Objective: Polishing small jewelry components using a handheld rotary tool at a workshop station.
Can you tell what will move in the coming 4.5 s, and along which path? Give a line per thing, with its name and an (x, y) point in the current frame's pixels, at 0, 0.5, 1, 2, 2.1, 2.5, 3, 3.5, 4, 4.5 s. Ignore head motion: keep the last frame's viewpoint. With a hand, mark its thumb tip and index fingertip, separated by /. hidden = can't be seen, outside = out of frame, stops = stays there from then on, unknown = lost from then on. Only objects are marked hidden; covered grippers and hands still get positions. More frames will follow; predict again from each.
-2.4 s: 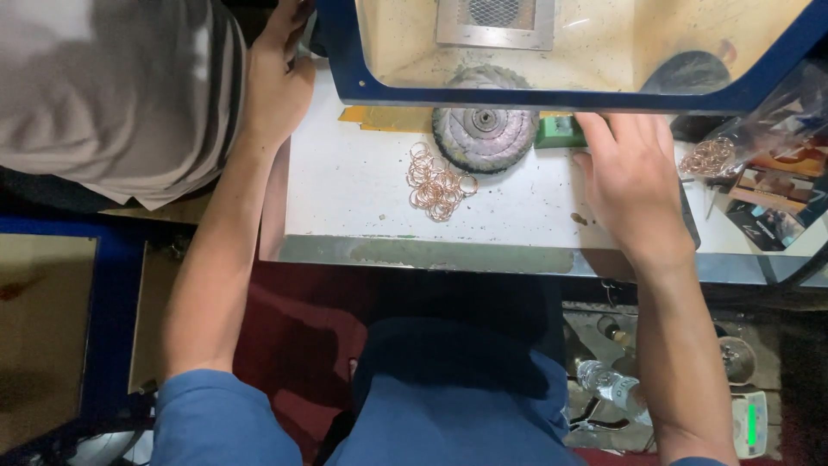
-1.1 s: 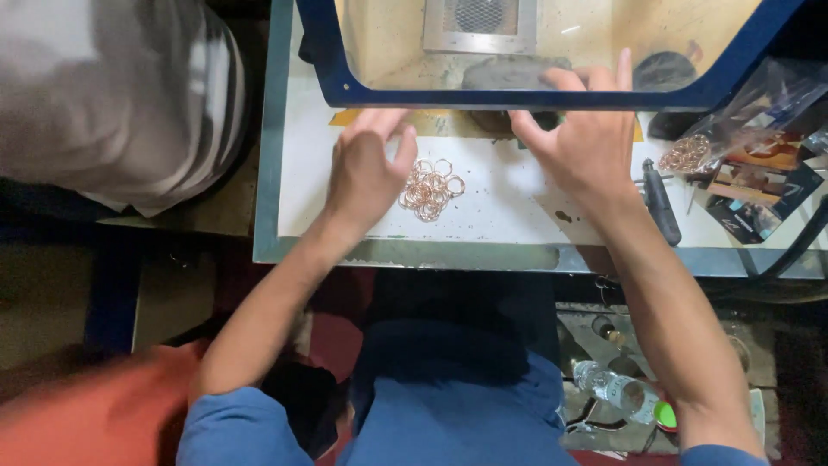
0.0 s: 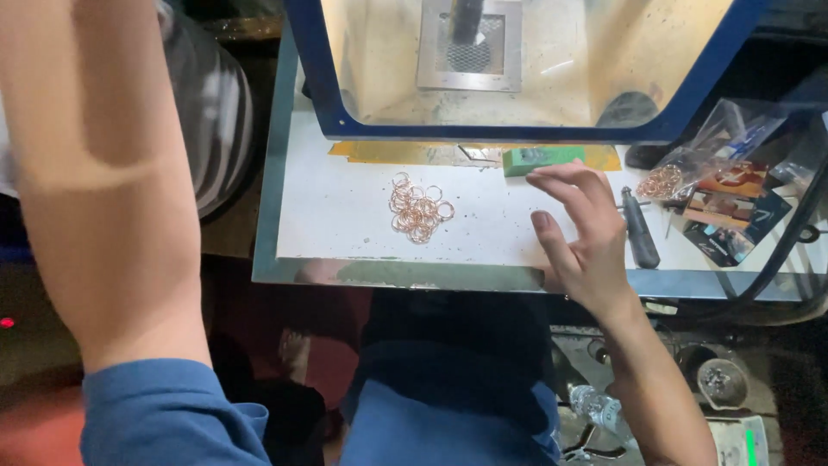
green polishing compound bar: (543, 159) (543, 159) (543, 159) (543, 159) (543, 159) (543, 159) (543, 159) (490, 111) (468, 72) (464, 70)
left hand: (411, 180)/(436, 151) (401, 160)/(425, 156) (413, 92)/(439, 70) unknown
right hand: (537, 209)/(527, 178) (634, 292)/(623, 275) (697, 330)/(710, 328) (688, 357)/(694, 361) (682, 348)/(688, 353) (663, 298)/(667, 303) (620, 276)/(614, 276) (488, 124)/(498, 116) (463, 73)/(471, 65) (463, 69)/(467, 71)

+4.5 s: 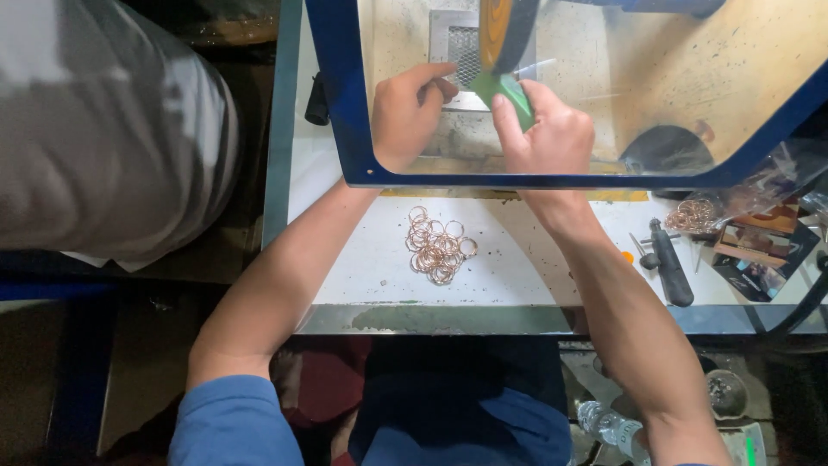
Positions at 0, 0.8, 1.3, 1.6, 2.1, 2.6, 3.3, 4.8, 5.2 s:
green polishing compound bar: (506, 97) (512, 97) (521, 132) (556, 166) (594, 177) stops
pile of copper-coloured rings: (437, 247) (437, 247) (437, 247) (437, 247) (444, 233) (471, 198) (462, 192) stops
left hand: (432, 82)/(454, 64) (434, 80)/(454, 63) (428, 82)/(454, 64) (432, 81)/(454, 66) (431, 89)/(458, 75) (431, 86)/(460, 79) (433, 90)/(460, 76) (481, 77)/(474, 60) (480, 75)/(473, 57)
right hand: (503, 94)/(503, 94) (505, 96)/(527, 104) (521, 144)/(538, 132) (537, 190)/(571, 147) (429, 247)/(401, 226) (484, 219)/(492, 184) (511, 199)/(516, 205) (485, 77)/(481, 88) (484, 83)/(482, 89)

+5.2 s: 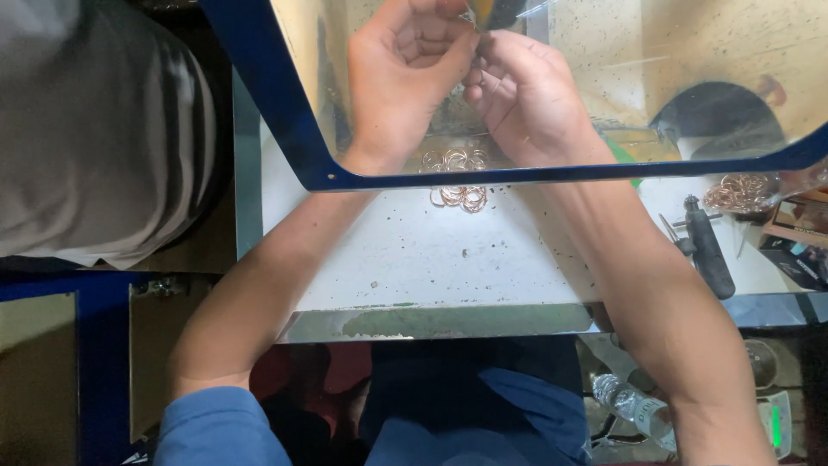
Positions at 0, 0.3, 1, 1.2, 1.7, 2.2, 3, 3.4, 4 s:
single copper-coloured ring: (476, 31) (470, 38) (484, 48) (476, 44) (477, 38) (477, 36) (487, 41) stops
left hand: (472, 37)/(462, 14) (461, 54)/(465, 10) (471, 46)/(461, 9) (469, 52)/(453, 15) (473, 43)/(451, 13) (478, 43)/(456, 5) (478, 36)/outside (473, 41)/outside (484, 32)/outside
right hand: (479, 44)/(477, 53) (469, 52)/(464, 60) (493, 35)/(490, 57) (477, 51)/(473, 50) (489, 36)/(477, 56) (482, 31)/(469, 50) (489, 34)/(482, 51) (489, 35)/(486, 49) (494, 28)/(481, 40)

